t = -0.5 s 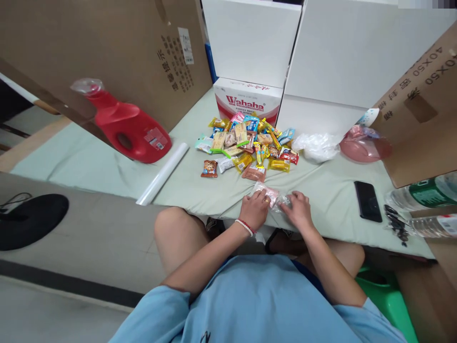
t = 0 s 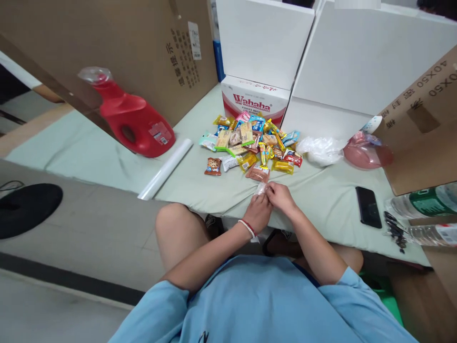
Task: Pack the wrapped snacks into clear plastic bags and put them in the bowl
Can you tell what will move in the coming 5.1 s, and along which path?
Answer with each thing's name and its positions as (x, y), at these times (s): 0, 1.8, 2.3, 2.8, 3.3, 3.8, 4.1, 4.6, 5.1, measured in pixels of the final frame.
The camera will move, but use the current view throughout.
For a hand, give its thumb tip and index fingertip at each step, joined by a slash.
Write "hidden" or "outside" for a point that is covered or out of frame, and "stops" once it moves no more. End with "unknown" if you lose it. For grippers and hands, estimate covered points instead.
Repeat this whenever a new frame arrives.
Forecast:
pink snack in clear plastic bag: (261, 191) hidden (359, 143) (349, 147) stops
small clear plastic bag: hidden hidden hidden hidden hidden hidden (314, 146) (256, 187) (249, 182)
left hand: (268, 208)/(273, 202) (257, 204)/(263, 199) (268, 221)/(277, 203) unknown

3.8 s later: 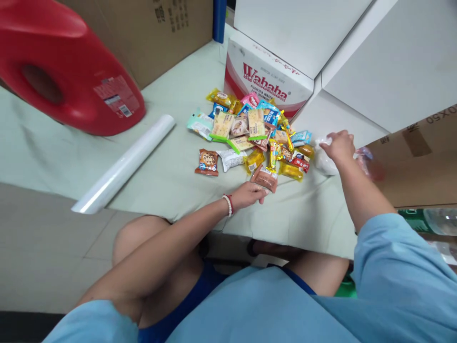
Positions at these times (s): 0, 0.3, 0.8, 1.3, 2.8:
small clear plastic bag: hidden (328, 154) (271, 200) (262, 192) (264, 184)
left hand: (272, 192)/(262, 205) (271, 195)/(264, 203) (276, 204)/(272, 193) (263, 180)/(254, 185) (261, 180)/(256, 177)
right hand: (324, 140)/(330, 138) (340, 138)/(339, 140) (280, 198)/(281, 200) unknown

